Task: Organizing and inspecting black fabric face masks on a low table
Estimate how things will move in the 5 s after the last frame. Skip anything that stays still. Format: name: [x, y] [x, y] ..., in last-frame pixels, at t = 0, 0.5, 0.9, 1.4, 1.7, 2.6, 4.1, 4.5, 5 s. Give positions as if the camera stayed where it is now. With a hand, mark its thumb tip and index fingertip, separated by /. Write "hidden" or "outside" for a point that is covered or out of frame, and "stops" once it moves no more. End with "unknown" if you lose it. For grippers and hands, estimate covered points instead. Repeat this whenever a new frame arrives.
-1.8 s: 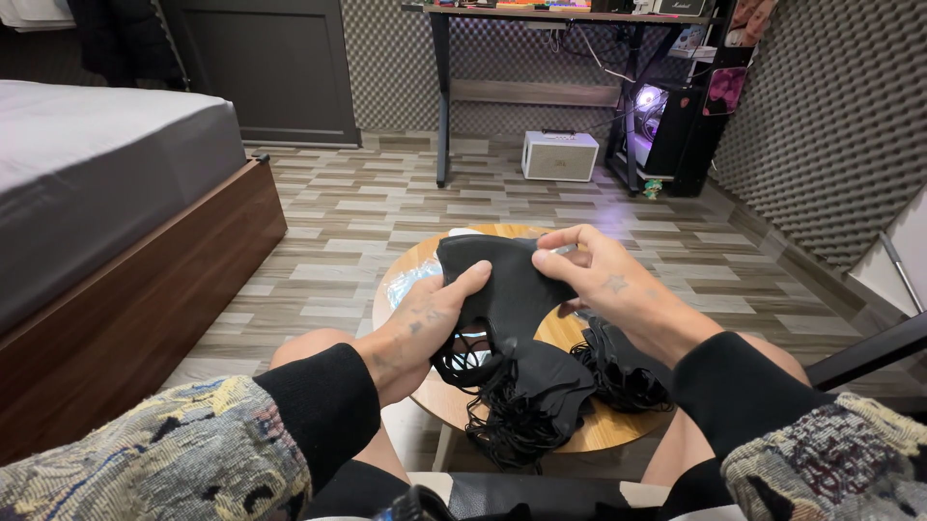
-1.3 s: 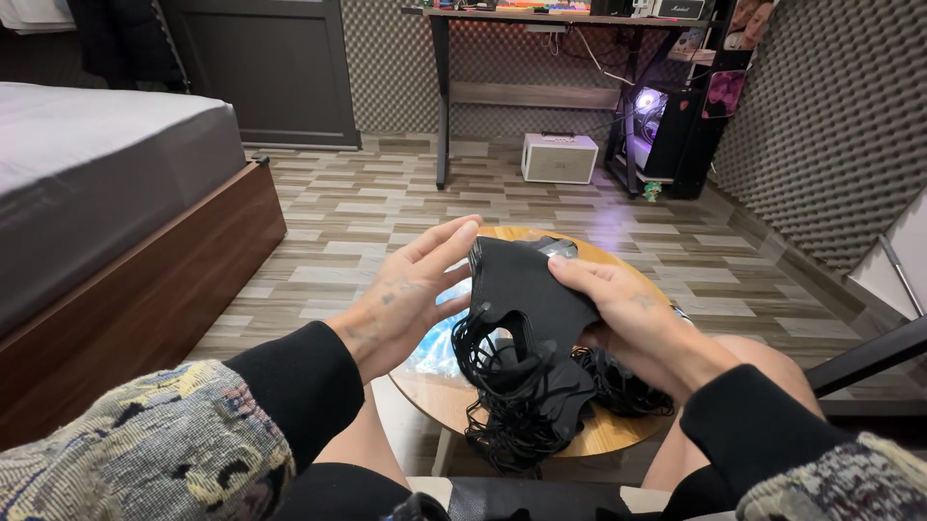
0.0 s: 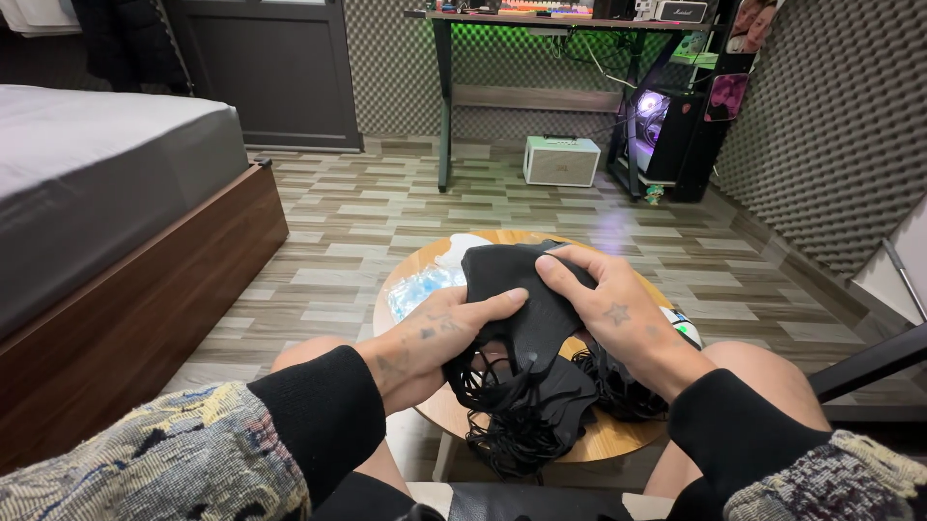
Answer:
stack of black face masks: [521, 297] [477, 284] [477, 294] [474, 294] [477, 294] [503, 298] [544, 281] [555, 293] [583, 334]
black fabric face mask: hidden [534, 379] [534, 379] [542, 370] [571, 317] [520, 295] hidden hidden hidden
left hand: [536, 288]/[533, 314] [473, 280]/[464, 296] [477, 288]/[470, 305] [475, 291]/[469, 308] [481, 291]/[471, 307] [515, 303]/[508, 311] [515, 203]/[522, 205] [569, 258]/[547, 266] [569, 325]/[548, 333]
right hand: [534, 259]/[523, 270] [550, 347]/[557, 341] [550, 393]/[560, 368] [565, 364]/[573, 353] [605, 302]/[600, 294] [545, 270]/[548, 261] [568, 242]/[549, 268] [567, 248]/[560, 262] [574, 292]/[587, 328]

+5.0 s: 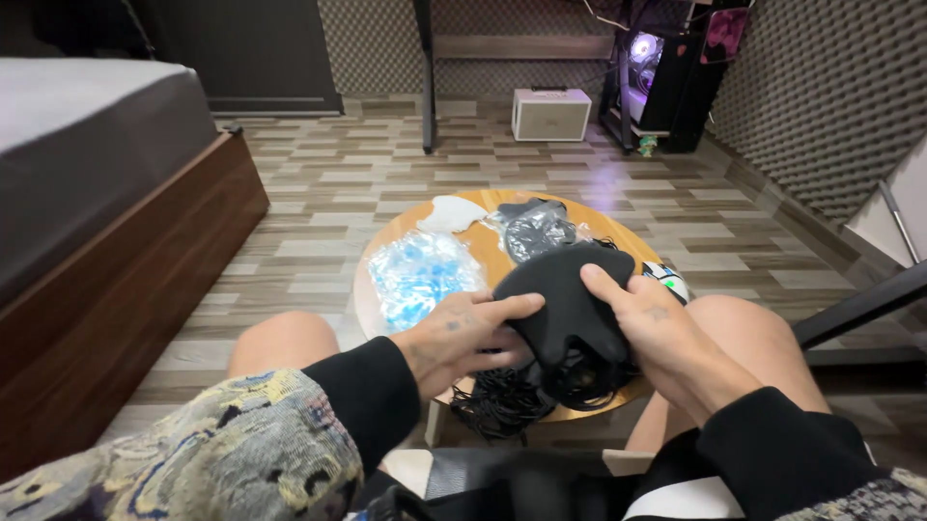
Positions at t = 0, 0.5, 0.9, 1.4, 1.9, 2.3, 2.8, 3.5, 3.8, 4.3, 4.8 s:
stack of black face masks: [565, 308] [574, 344] [569, 357] [580, 359] [584, 344] [573, 372] [572, 379] [605, 219] [606, 173] [566, 229] [519, 299]
clear plastic bag: hidden hidden hidden [408, 286] [440, 234] [480, 274] [460, 277] [492, 234] [504, 215] [497, 290] [492, 321]
left hand: [548, 300]/[528, 306] [385, 322]/[353, 325] [393, 328]/[346, 320] [383, 292]/[381, 277] [419, 225]/[413, 231] [420, 246]/[444, 245] [450, 237]/[464, 236] [480, 232]/[477, 216] [493, 230]/[489, 207] [515, 251]/[510, 227] [514, 269]/[517, 238]
right hand: [555, 263]/[569, 301] [589, 309]/[566, 333] [587, 323]/[574, 351] [595, 332]/[564, 357] [604, 306]/[548, 321] [591, 324]/[563, 349] [588, 335]/[561, 335] [613, 164]/[614, 165] [611, 111]/[611, 111] [524, 184]/[521, 190] [533, 263]/[522, 272]

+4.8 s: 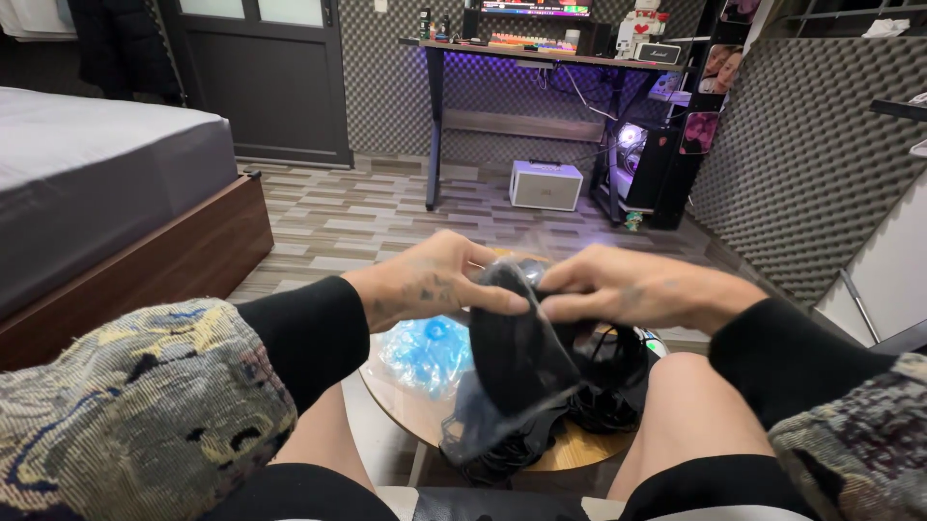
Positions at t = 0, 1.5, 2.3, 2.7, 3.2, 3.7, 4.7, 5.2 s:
stack of black face masks: [533, 340] [559, 309] [551, 310] [525, 308] [477, 266] [515, 286] [550, 262] hidden
clear plastic bag: [514, 355] [549, 304] [556, 306] [531, 306] [473, 255] [518, 269] [539, 261] hidden
left hand: [536, 310]/[535, 288] [532, 292]/[516, 308] [550, 297]/[535, 300] [523, 304]/[505, 301] [476, 258]/[458, 264] [489, 225]/[482, 238] [495, 241]/[499, 254] [446, 269]/[437, 279]
right hand: [545, 310]/[534, 317] [570, 283]/[562, 323] [572, 285]/[548, 297] [572, 293]/[553, 311] [600, 306]/[583, 322] [554, 292]/[559, 283] [593, 263]/[589, 271] outside

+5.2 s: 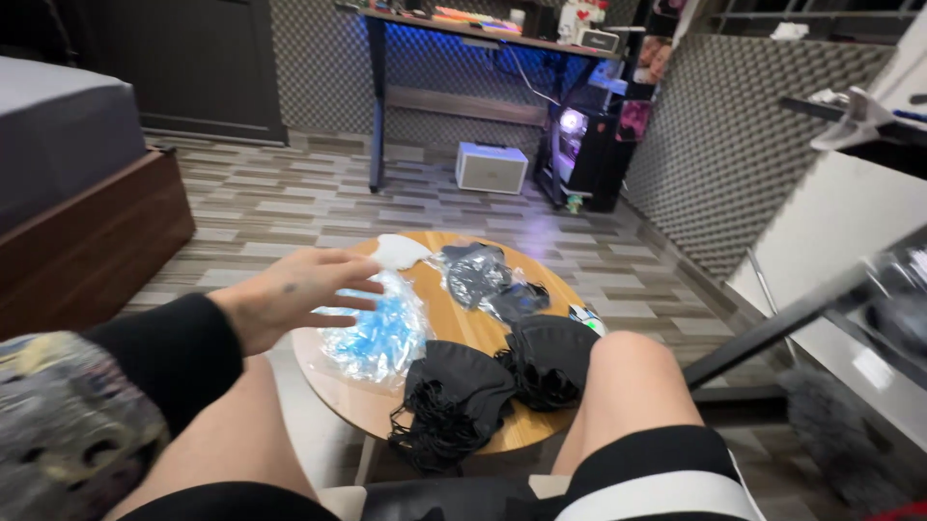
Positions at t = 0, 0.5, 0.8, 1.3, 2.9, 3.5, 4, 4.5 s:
left hand: [383, 264]/[375, 273] [375, 306]/[359, 305] [373, 314]/[360, 312] [367, 316]/[363, 315] [346, 279]/[316, 339] [363, 322]/[353, 339] [390, 341]/[360, 387] [403, 364]/[381, 364]
right hand: [839, 181]/[842, 190] [865, 295]/[867, 303] [849, 335]/[851, 342] [849, 362]/[852, 372] unknown

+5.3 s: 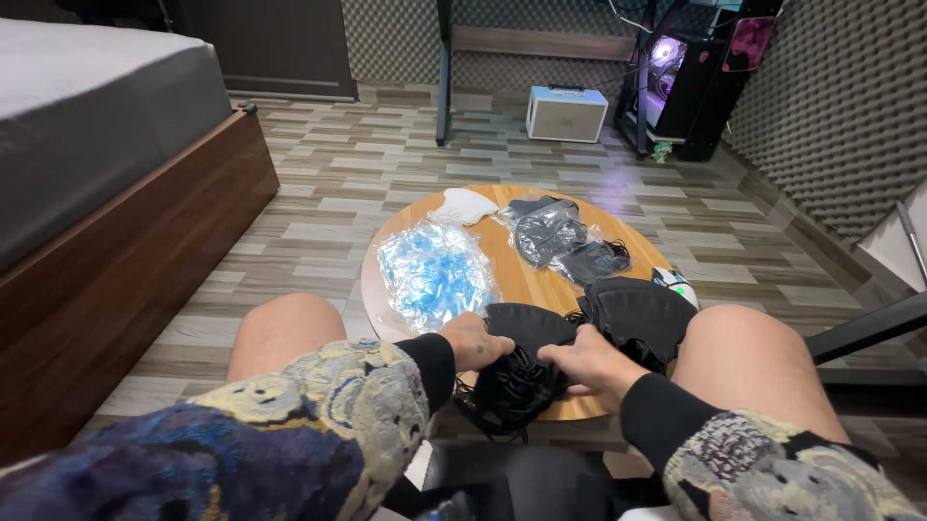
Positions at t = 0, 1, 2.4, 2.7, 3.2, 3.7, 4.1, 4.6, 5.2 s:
black fabric face mask: [527, 333] [524, 319] [456, 326] [457, 327] [458, 328] [458, 317] [452, 308] [481, 309] [506, 304]
black fabric face mask: hidden hidden [524, 331] [524, 331] [535, 327] [558, 316] [515, 346] [494, 315] [512, 306]
left hand: [520, 349]/[492, 351] [453, 327]/[464, 324] [461, 309]/[447, 317] [456, 314]/[442, 321] [452, 317]/[444, 318] [450, 307]/[444, 305] [453, 238]/[454, 289] [486, 283]/[486, 295] [472, 230]/[492, 237]
right hand: [532, 353]/[580, 334] [544, 305]/[559, 301] [535, 342]/[548, 314] [537, 353]/[553, 317] [547, 352]/[562, 308] [594, 293]/[589, 289] [554, 320]/[542, 332] [514, 285]/[517, 278] [531, 280]/[516, 288]

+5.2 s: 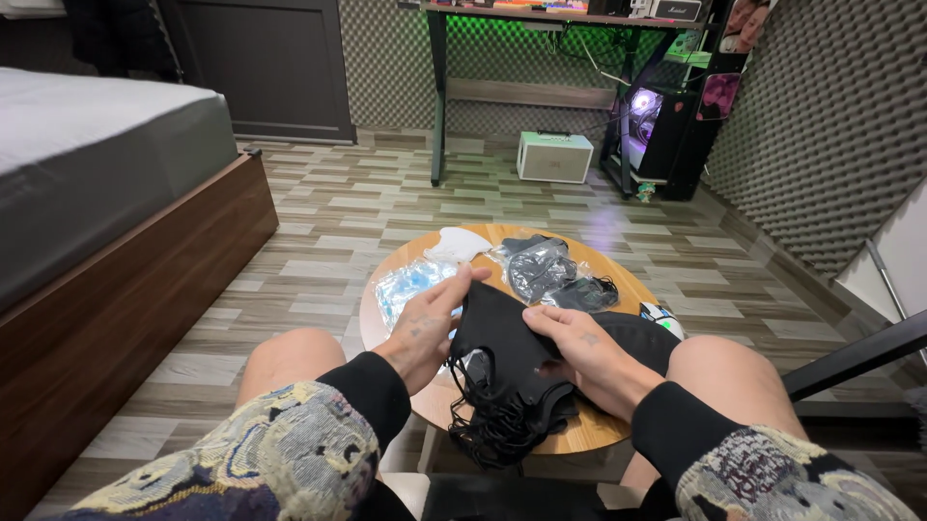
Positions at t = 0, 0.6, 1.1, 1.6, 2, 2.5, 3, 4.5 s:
black fabric face mask: [501, 336] [504, 343] [460, 342] [453, 342] [457, 345] [460, 343] [462, 327] [501, 359]
black fabric face mask: [507, 339] [508, 346] [463, 344] [456, 343] [460, 346] [463, 345] [467, 327] hidden
black fabric face mask: hidden hidden hidden [521, 365] [521, 365] [540, 354] [524, 358] [506, 359]
left hand: [470, 267]/[487, 273] [470, 264]/[481, 296] [449, 319]/[446, 333] [435, 324]/[443, 340] [438, 327]/[438, 346] [442, 325]/[437, 338] [462, 318]/[460, 340] [462, 310]/[474, 305]
right hand: [524, 314]/[511, 322] [521, 315]/[518, 329] [520, 375]/[527, 357] [536, 391]/[546, 386] [540, 394]/[552, 365] [547, 339]/[554, 337] [553, 321]/[539, 334] [529, 330]/[519, 351]

